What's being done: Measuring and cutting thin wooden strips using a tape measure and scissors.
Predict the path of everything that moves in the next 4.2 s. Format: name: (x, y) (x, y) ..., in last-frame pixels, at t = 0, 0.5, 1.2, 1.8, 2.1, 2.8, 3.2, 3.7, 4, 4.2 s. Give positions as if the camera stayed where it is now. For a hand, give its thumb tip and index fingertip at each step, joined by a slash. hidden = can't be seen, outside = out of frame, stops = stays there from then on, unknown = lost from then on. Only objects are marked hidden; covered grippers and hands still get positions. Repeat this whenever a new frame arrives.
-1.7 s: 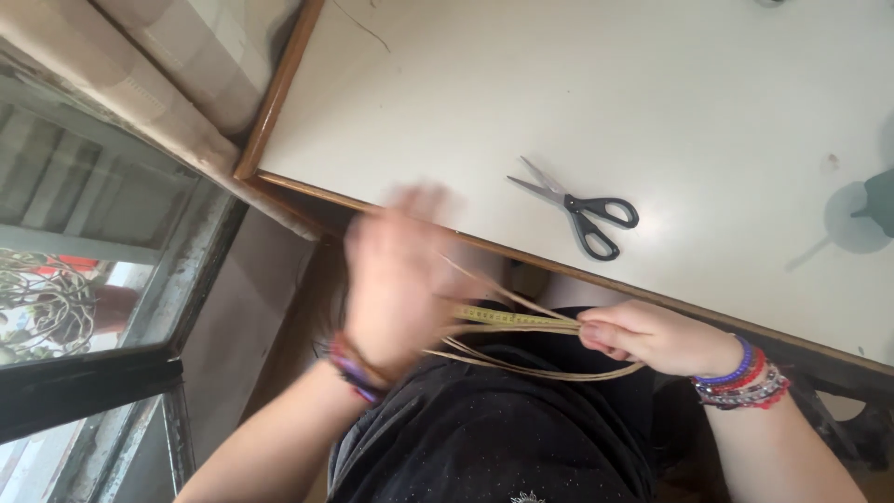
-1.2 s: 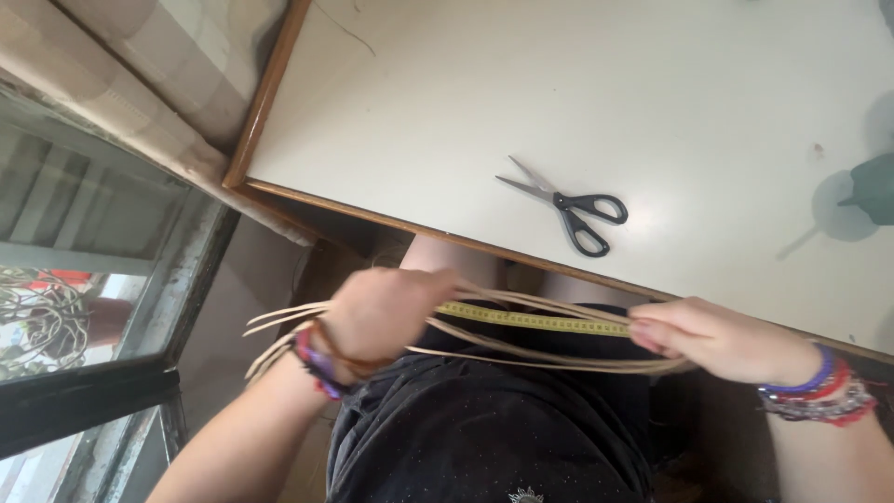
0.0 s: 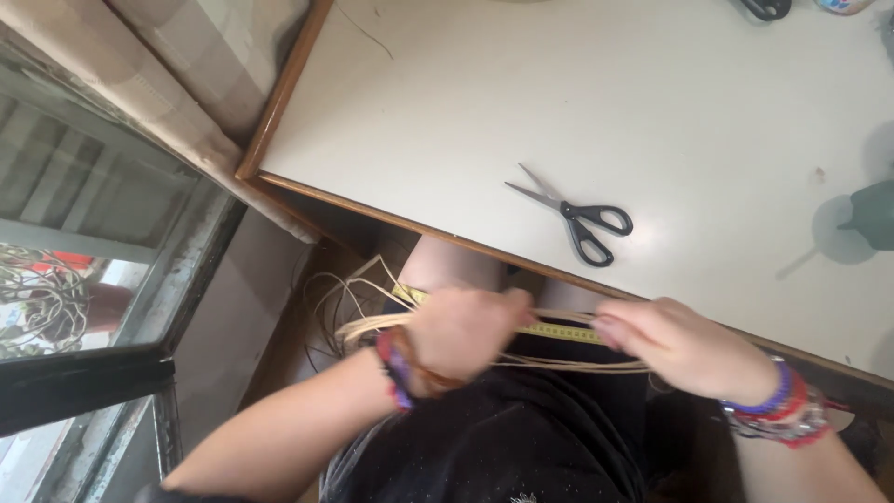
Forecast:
bundle of thin wooden strips: (545, 316) (556, 340) (544, 341) (507, 313) (517, 312) (538, 324) (488, 306) (485, 283) (501, 295) (496, 302)
left hand: (531, 321)/(515, 313) (569, 360)/(546, 345) (544, 335)/(518, 327) (464, 312)/(491, 309) (460, 335)/(482, 301) (537, 329)/(514, 321) (465, 311)/(484, 299) (448, 298)/(443, 295) (471, 297)/(475, 296) (465, 314)/(460, 308)
right hand: (598, 326)/(619, 348) (567, 346)/(590, 362) (583, 334)/(607, 357) (603, 323)/(625, 347) (577, 326)/(580, 339) (553, 322)/(551, 333) (576, 319)/(568, 335) (597, 307)/(593, 326) (593, 309)/(587, 324) (582, 311)/(580, 329)

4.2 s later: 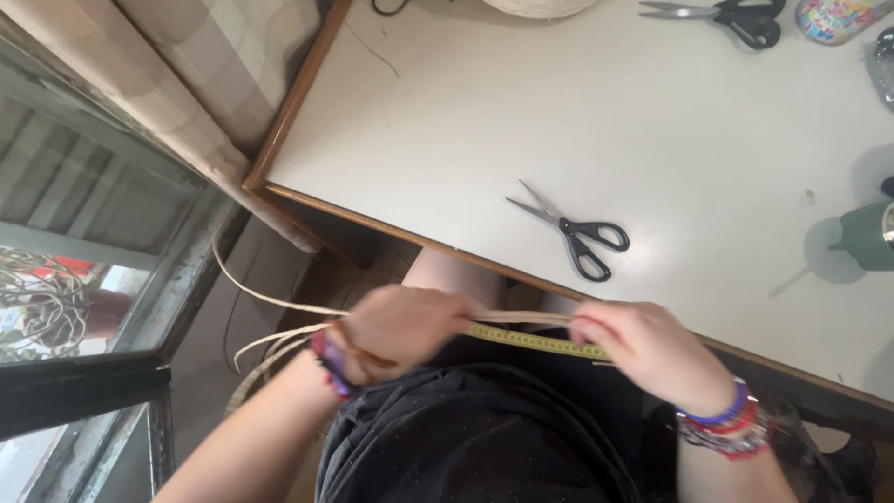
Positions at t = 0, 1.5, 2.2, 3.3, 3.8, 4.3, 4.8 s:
black-handled scissors: (570, 228) (570, 229) (564, 248) (558, 254) (585, 198) (580, 206) (580, 206)
bundle of thin wooden strips: (496, 316) (520, 296) (437, 248) (489, 246) (500, 242) (478, 244) (284, 318)
long thin wooden strip: hidden hidden (524, 246) (534, 274) (551, 289) (530, 263) (488, 298)
left hand: (465, 326)/(460, 320) (517, 301)/(510, 312) (438, 256)/(443, 266) (486, 249)/(483, 280) (496, 245)/(492, 279) (479, 246)/(515, 230) (401, 278)/(398, 319)
right hand: (580, 326)/(578, 343) (604, 264)/(607, 225) (560, 299)/(551, 274) (548, 289)/(552, 291) (592, 237)/(612, 202) (536, 283)/(524, 281) (503, 313)/(499, 319)

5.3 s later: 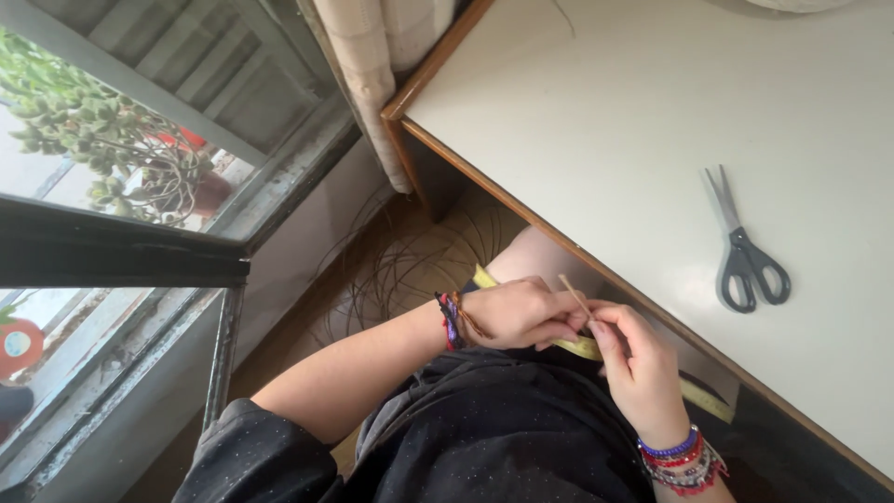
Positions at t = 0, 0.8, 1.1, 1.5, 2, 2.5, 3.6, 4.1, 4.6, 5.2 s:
yellow tape measure: (576, 345) (604, 343) (589, 334) (585, 318) (590, 314) (573, 309) (607, 349) (652, 402) (626, 381) (664, 399)
long thin wooden strip: (587, 310) (663, 333) (619, 318) (599, 318) (599, 313) (579, 304) (606, 343) (649, 393) (619, 372) (651, 392)
left hand: (574, 335)/(573, 327) (571, 325)/(556, 307) (561, 326)/(565, 314) (573, 311)/(566, 298) (588, 302)/(582, 290) (494, 218)/(487, 218) (532, 283)/(526, 279) (648, 388)/(638, 380) (524, 300)/(512, 306) (642, 384)/(624, 374)
right hand: (600, 330)/(590, 328) (667, 355)/(656, 354) (640, 349)/(627, 348) (622, 345)/(609, 352) (608, 330)/(598, 332) (665, 393)/(645, 399) (705, 424)/(688, 429) (659, 400)/(648, 412) (729, 462)/(710, 466) (696, 426)/(678, 429)

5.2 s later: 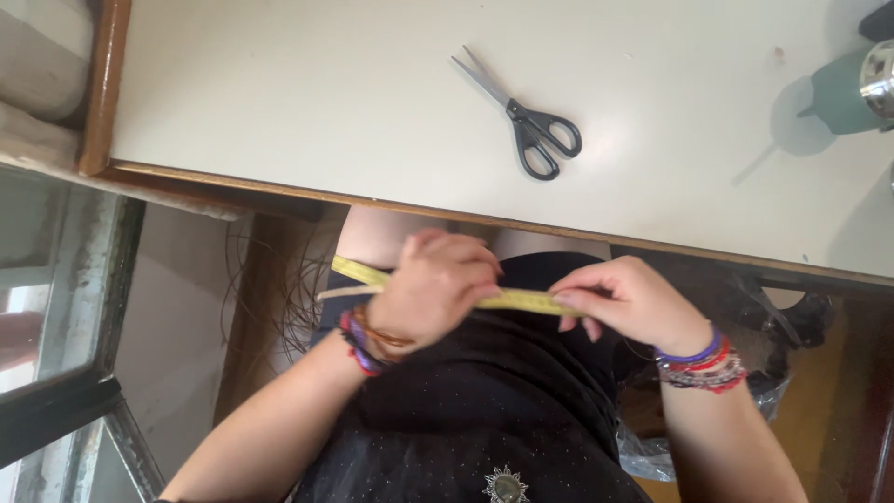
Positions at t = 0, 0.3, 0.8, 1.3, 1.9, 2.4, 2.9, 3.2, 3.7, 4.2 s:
yellow tape measure: (511, 299) (498, 285) (497, 287) (505, 291) (514, 289) (444, 299) stops
long thin wooden strip: (514, 292) (499, 276) (496, 279) (502, 283) (626, 303) (538, 287) (481, 252) (485, 273) (479, 273) (481, 264)
thin wooden strip: hidden hidden hidden hidden hidden hidden (355, 288) (360, 286) (437, 297) (441, 291)
left hand: (501, 290)/(487, 289) (424, 264)/(413, 261) (387, 265)/(379, 270) (386, 265)/(378, 271) (457, 280)/(455, 272) (537, 295)/(523, 296) (472, 252)/(496, 271) (495, 289)/(496, 253) (467, 262)/(460, 252) (393, 241)/(369, 184)
right hand: (561, 300)/(550, 311) (583, 290)/(574, 301) (609, 295)/(598, 306) (632, 302)/(615, 309) (665, 315)/(643, 316) (546, 291)/(532, 298) (495, 262)/(469, 280) (494, 273)/(489, 302) (505, 288)/(493, 304) (557, 282)/(546, 299)

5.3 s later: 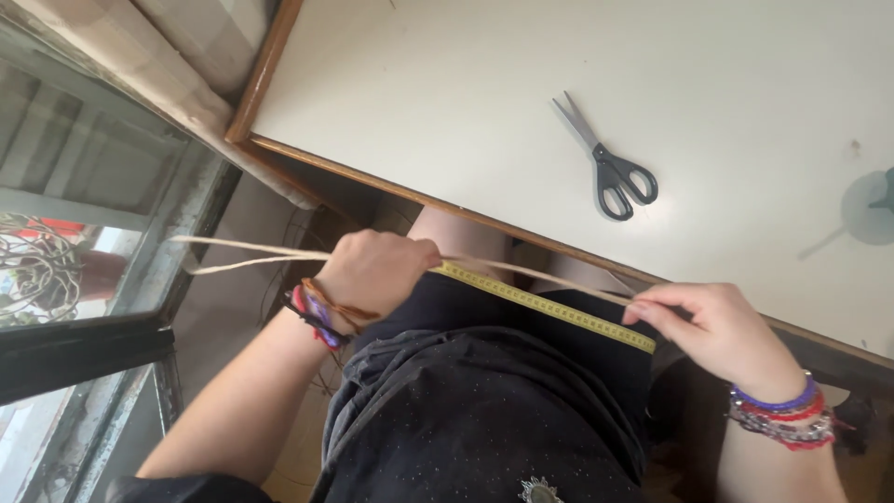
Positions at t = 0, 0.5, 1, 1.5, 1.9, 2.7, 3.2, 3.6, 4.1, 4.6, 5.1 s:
yellow tape measure: (534, 302) (534, 302) (534, 302) (534, 302) (534, 302) (490, 276) (539, 310) (557, 314) (545, 324) (534, 320) (551, 296)
long thin wooden strip: (531, 274) (530, 279) (549, 294) (549, 294) (508, 282) (473, 246) (547, 268) (552, 259) (522, 263) (480, 263) (500, 245)
thin wooden strip: (454, 260) (452, 264) (465, 277) (405, 295) (372, 270) hidden hidden hidden hidden hidden hidden
left hand: (433, 263)/(440, 262) (450, 273)/(429, 271) (462, 285)/(452, 292) (527, 297)/(512, 309) (493, 283)/(478, 293) (474, 269)/(470, 261) (501, 297)/(496, 316) (500, 290)/(508, 308) (509, 330)/(519, 323) (550, 330)/(545, 316) (531, 294)/(537, 285)
right hand: (636, 307)/(621, 318) (617, 305)/(607, 319) (615, 309)/(607, 329) (579, 287)/(558, 296) (525, 284)/(518, 289) (516, 264)/(508, 259) (639, 315)/(624, 313) (629, 310)/(611, 314) (588, 301)/(577, 304) (553, 294)/(543, 292) (553, 278)/(547, 273)

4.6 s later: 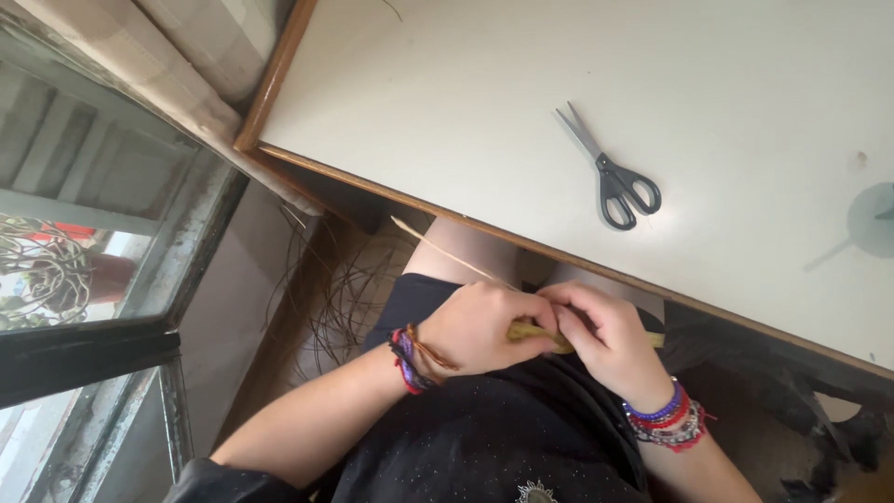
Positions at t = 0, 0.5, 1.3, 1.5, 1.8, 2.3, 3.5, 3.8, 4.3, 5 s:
yellow tape measure: (534, 331) (552, 304) (538, 289) (532, 286) (529, 280) (497, 286) (543, 302) (544, 298) (550, 306) (575, 322)
long thin wooden strip: (482, 272) (502, 255) (492, 259) (488, 257) (496, 264) (490, 283) (527, 308) (525, 304) (527, 309) (553, 324)
left hand: (551, 341)/(546, 326) (533, 304)/(539, 295) (540, 283)/(539, 288) (536, 276)/(535, 289) (484, 251)/(485, 258) (412, 228)/(383, 220) (469, 293)/(459, 291) (451, 285)/(440, 283) (451, 288)/(439, 287) (533, 322)/(528, 304)
right hand: (555, 304)/(544, 302) (555, 289)/(548, 283) (545, 281)/(533, 270) (539, 282)/(526, 269) (576, 307)/(563, 304) (583, 315)/(572, 318) (606, 329)/(595, 334) (610, 331)/(600, 336) (612, 336)/(601, 338) (605, 336)/(596, 328)

